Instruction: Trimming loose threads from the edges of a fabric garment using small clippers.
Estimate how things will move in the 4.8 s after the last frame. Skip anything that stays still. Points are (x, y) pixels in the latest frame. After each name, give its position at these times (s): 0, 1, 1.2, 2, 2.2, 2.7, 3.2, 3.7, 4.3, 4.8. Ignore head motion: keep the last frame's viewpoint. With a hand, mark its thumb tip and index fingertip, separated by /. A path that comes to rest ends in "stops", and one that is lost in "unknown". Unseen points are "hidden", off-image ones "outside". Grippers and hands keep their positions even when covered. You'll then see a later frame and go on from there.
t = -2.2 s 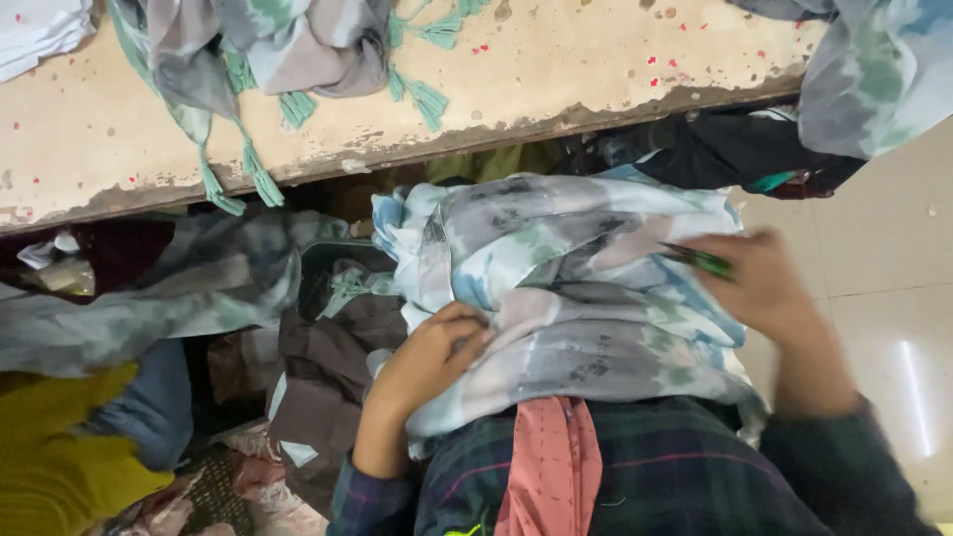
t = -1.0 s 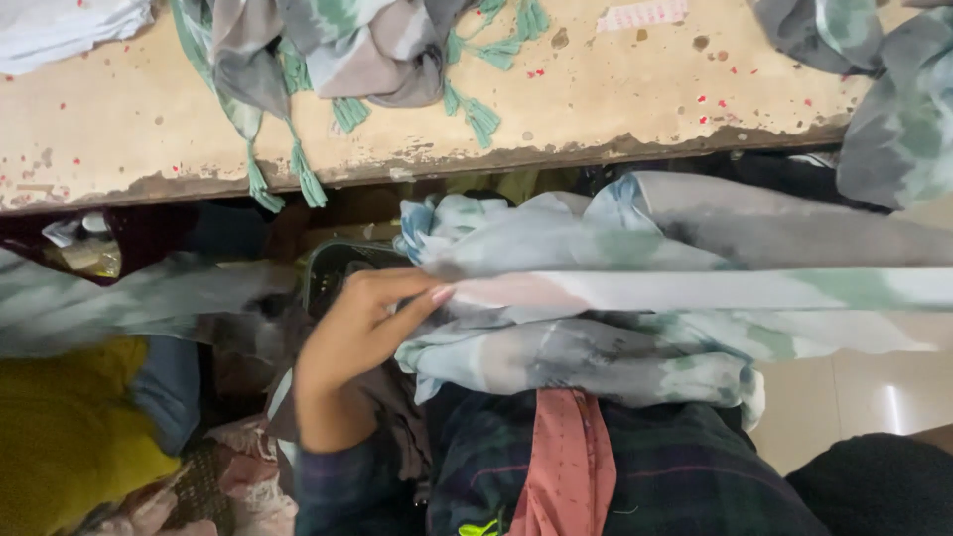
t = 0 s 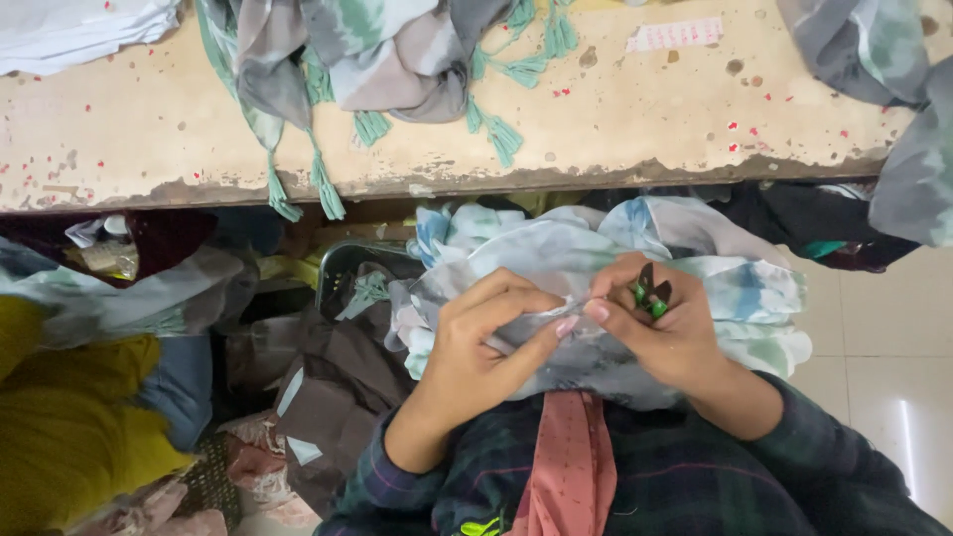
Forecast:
blue, green and grey tie-dye scarf: (588, 290) (603, 264) (599, 265) (595, 271) (595, 269) (594, 271) (594, 273) (586, 287) (603, 305) (621, 299)
small green thread clippers: (651, 296) (635, 275) (635, 274) (627, 279) (626, 278) (617, 271) (614, 263) (644, 282) (859, 265) (828, 238)
left hand: (572, 330)/(567, 306) (599, 281)/(599, 281) (598, 281)/(596, 283) (596, 289)/(591, 287) (596, 290)/(591, 288) (585, 286)/(583, 278) (582, 285)/(577, 277) (566, 289)/(563, 283) (454, 288)/(468, 299) (505, 279)/(509, 288)
right hand: (586, 303)/(585, 288) (628, 284)/(636, 267) (627, 286)/(641, 261) (630, 287)/(625, 268) (630, 284)/(627, 272) (615, 274)/(640, 264) (612, 262)/(636, 253) (594, 299)/(595, 287) (796, 262)/(795, 253) (772, 229)/(778, 217)

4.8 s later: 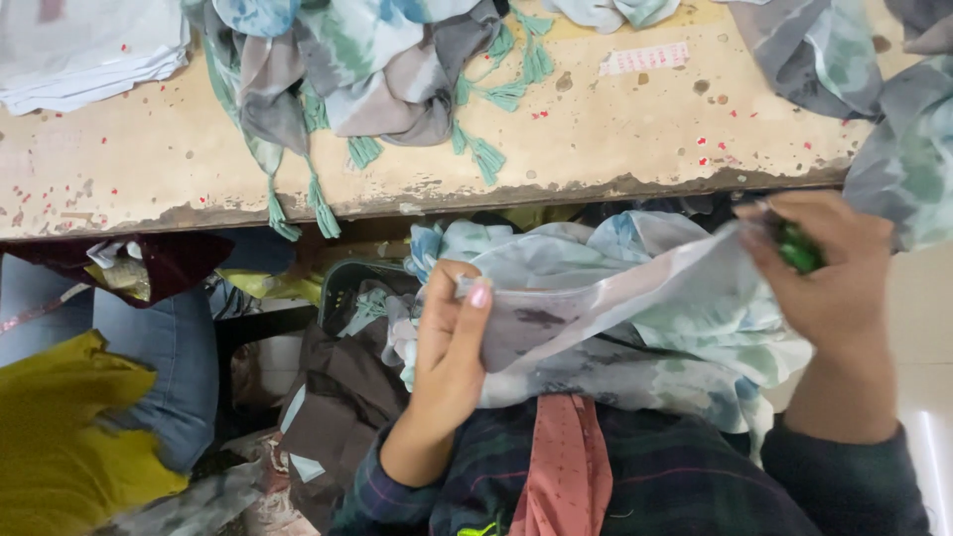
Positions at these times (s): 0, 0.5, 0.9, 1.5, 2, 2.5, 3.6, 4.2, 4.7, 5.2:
small green thread clippers: (792, 244) (671, 284) (648, 320) (637, 322) (696, 288) (695, 314) (698, 296) (717, 325) (744, 311) (667, 317)
left hand: (481, 288)/(486, 296) (510, 294)/(489, 316) (526, 311)/(502, 332) (530, 317)/(506, 339) (519, 315)/(496, 334) (515, 324)/(567, 302) (616, 341)/(623, 314) (586, 346)/(578, 317) (551, 310)/(518, 324) (563, 324)/(518, 330)
right hand: (741, 237)/(745, 225) (623, 315)/(622, 252) (607, 325)/(601, 309) (630, 308)/(601, 320) (647, 312)/(636, 277) (645, 294)/(636, 308) (663, 293)/(662, 327) (659, 296)/(646, 297) (679, 262)/(674, 266) (634, 335)/(629, 308)

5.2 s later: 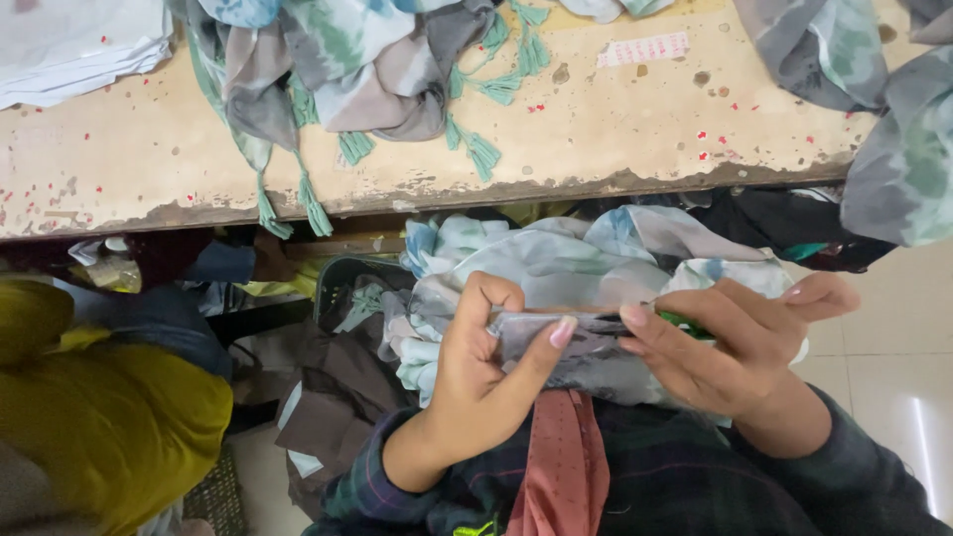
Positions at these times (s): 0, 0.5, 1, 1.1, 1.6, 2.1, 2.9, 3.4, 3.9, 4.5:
blue, green and grey tie-dye scarf: (584, 301) (580, 302) (581, 303) (580, 303) (581, 304) (583, 307) (584, 305) (580, 307) (595, 315) (598, 315)
small green thread clippers: (666, 319) (656, 332) (661, 337) (653, 334) (654, 330) (670, 311) (658, 332) (691, 294) (726, 308) (736, 327)
left hand: (560, 327)/(514, 333) (583, 355)/(521, 338) (588, 354)/(522, 342) (587, 354)/(519, 342) (586, 351)/(513, 335) (580, 343)/(505, 307) (589, 357)/(513, 323) (577, 347)/(501, 321) (545, 317)/(520, 319) (549, 298)/(521, 322)
right hand: (632, 337)/(627, 310) (645, 329)/(637, 339) (671, 332)/(626, 335) (656, 327)/(627, 335) (692, 333)/(655, 324) (657, 329)/(649, 277) (635, 316)/(630, 340) (648, 328)/(642, 295) (683, 298)/(675, 323) (659, 305)/(657, 301)

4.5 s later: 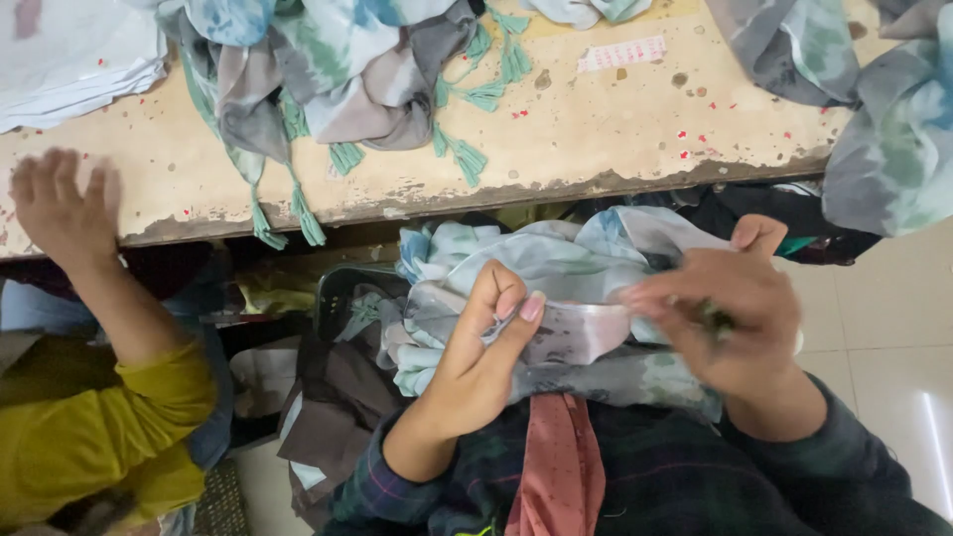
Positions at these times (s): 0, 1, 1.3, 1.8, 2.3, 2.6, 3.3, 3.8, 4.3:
blue, green and grey tie-dye scarf: (581, 313) (583, 309) (582, 309) (578, 309) (584, 314) (584, 313) (586, 290) (585, 310) (586, 311)
small green thread clippers: (715, 320) (675, 321) (672, 322) (666, 326) (704, 325) (720, 311) (708, 289) (641, 297) (679, 288)
left hand: (531, 298)/(505, 321) (535, 334)/(515, 352) (535, 335)/(518, 353) (541, 339)/(520, 354) (519, 330)/(501, 347) (495, 311)/(510, 296) (620, 356)/(652, 317) (600, 353)/(625, 272) (599, 351)/(618, 258)
right hand: (640, 301)/(638, 297) (649, 315)/(639, 327) (652, 318)/(638, 327) (628, 309)/(634, 333) (645, 321)/(643, 305) (677, 280)/(665, 301) (702, 268)/(664, 286) (650, 298)/(638, 299) (674, 290)/(647, 290)

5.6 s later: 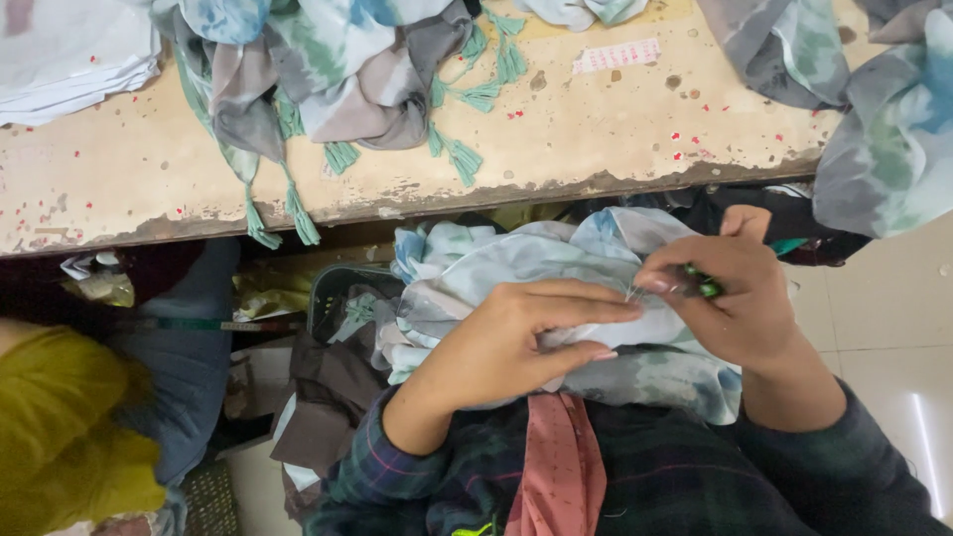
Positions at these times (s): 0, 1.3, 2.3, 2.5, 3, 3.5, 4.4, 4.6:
blue, green and grey tie-dye scarf: (584, 320) (587, 314) (569, 318) (579, 320) (581, 315) (590, 316) (584, 303) (580, 300)
small green thread clippers: (700, 283) (632, 293) (729, 305) (755, 308) (746, 316) (814, 334) (740, 273) (699, 276)
left hand: (612, 354)/(642, 314) (605, 347)/(629, 270) (515, 342)/(509, 278) (578, 312)/(594, 297) (551, 281)/(541, 199) (599, 343)/(595, 296) (610, 353)/(608, 328) (604, 341)/(604, 322)
right hand: (655, 272)/(647, 282) (643, 291)/(662, 316) (661, 304)/(664, 304) (682, 306)/(684, 306) (675, 316)/(673, 311) (735, 321)/(729, 312) (693, 269)/(687, 286) (677, 302)/(649, 251)

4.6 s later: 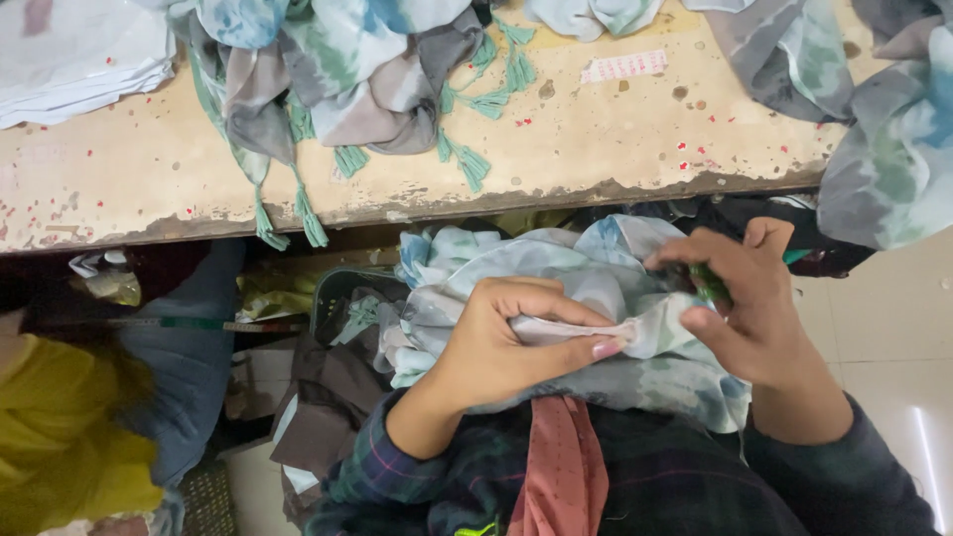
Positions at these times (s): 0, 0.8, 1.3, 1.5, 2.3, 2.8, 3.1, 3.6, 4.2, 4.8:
small green thread clippers: (706, 284) (644, 333) (640, 326) (634, 329) (681, 327) (640, 327) (628, 333) (624, 337) (655, 309) (741, 318)
left hand: (611, 346)/(611, 327) (614, 355)/(610, 335) (612, 351)/(611, 333) (612, 348)/(608, 335) (611, 357)/(612, 331) (601, 354)/(605, 334) (603, 356)/(600, 340) (601, 355)/(599, 342) (551, 350)/(548, 333) (557, 343)/(482, 358)
right hand: (683, 310)/(656, 259) (648, 340)/(652, 310) (648, 341)/(656, 308) (641, 338)/(653, 308) (639, 340)/(630, 323) (651, 340)/(632, 302) (644, 339)/(639, 308) (633, 340)/(646, 313) (616, 331)/(613, 316) (689, 315)/(691, 324)

